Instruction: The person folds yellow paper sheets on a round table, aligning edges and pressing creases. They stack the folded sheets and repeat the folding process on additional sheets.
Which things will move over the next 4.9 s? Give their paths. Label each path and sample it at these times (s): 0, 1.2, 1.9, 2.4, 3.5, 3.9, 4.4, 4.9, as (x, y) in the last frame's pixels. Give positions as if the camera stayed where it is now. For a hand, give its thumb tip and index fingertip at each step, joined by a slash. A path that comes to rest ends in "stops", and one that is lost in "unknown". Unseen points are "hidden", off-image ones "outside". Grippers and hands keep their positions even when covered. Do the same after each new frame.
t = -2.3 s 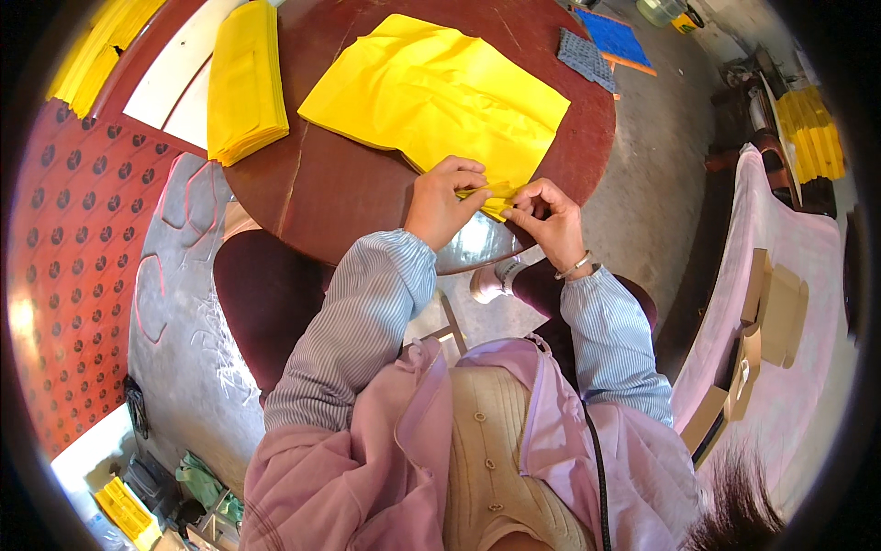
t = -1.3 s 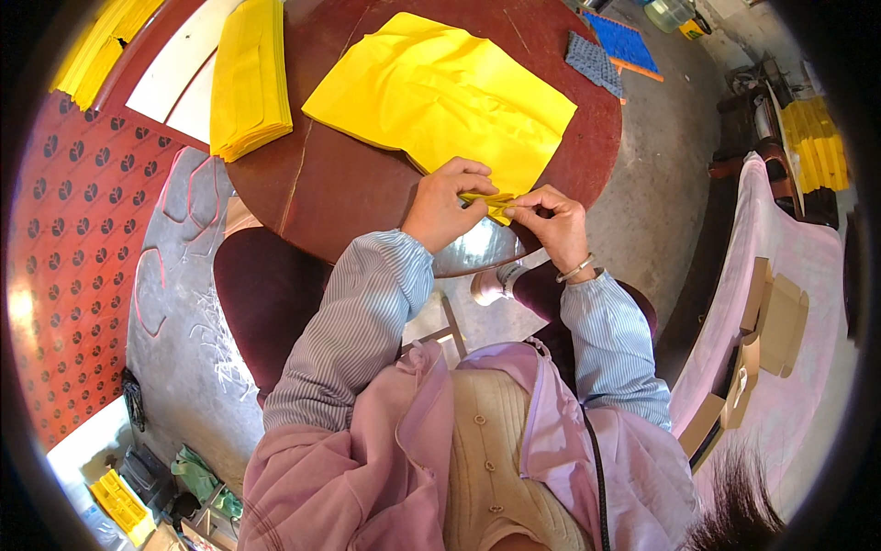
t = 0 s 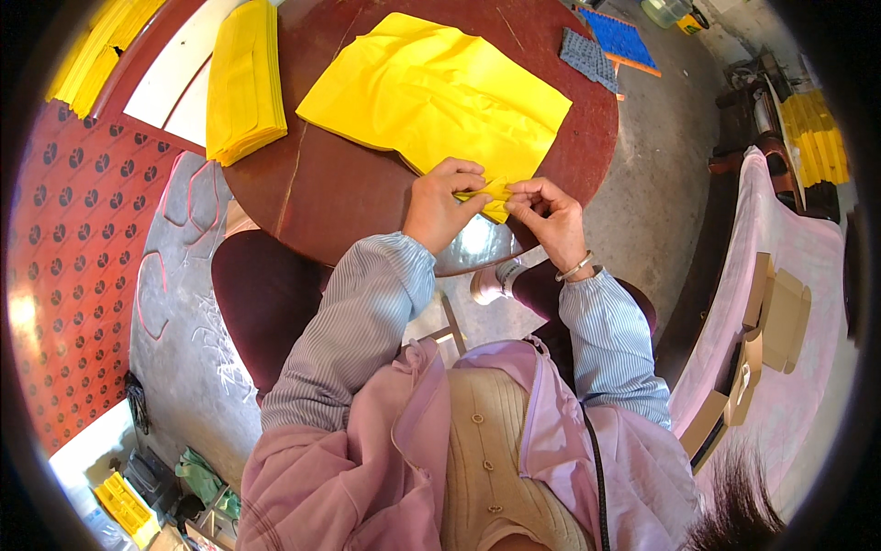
right hand: (508, 205)/(512, 191) (508, 210)/(511, 202) (580, 96)/(582, 92) (585, 68)/(593, 60) (510, 207)/(511, 201) (511, 213)/(512, 196) (509, 208)/(511, 200) (511, 202)/(516, 186)

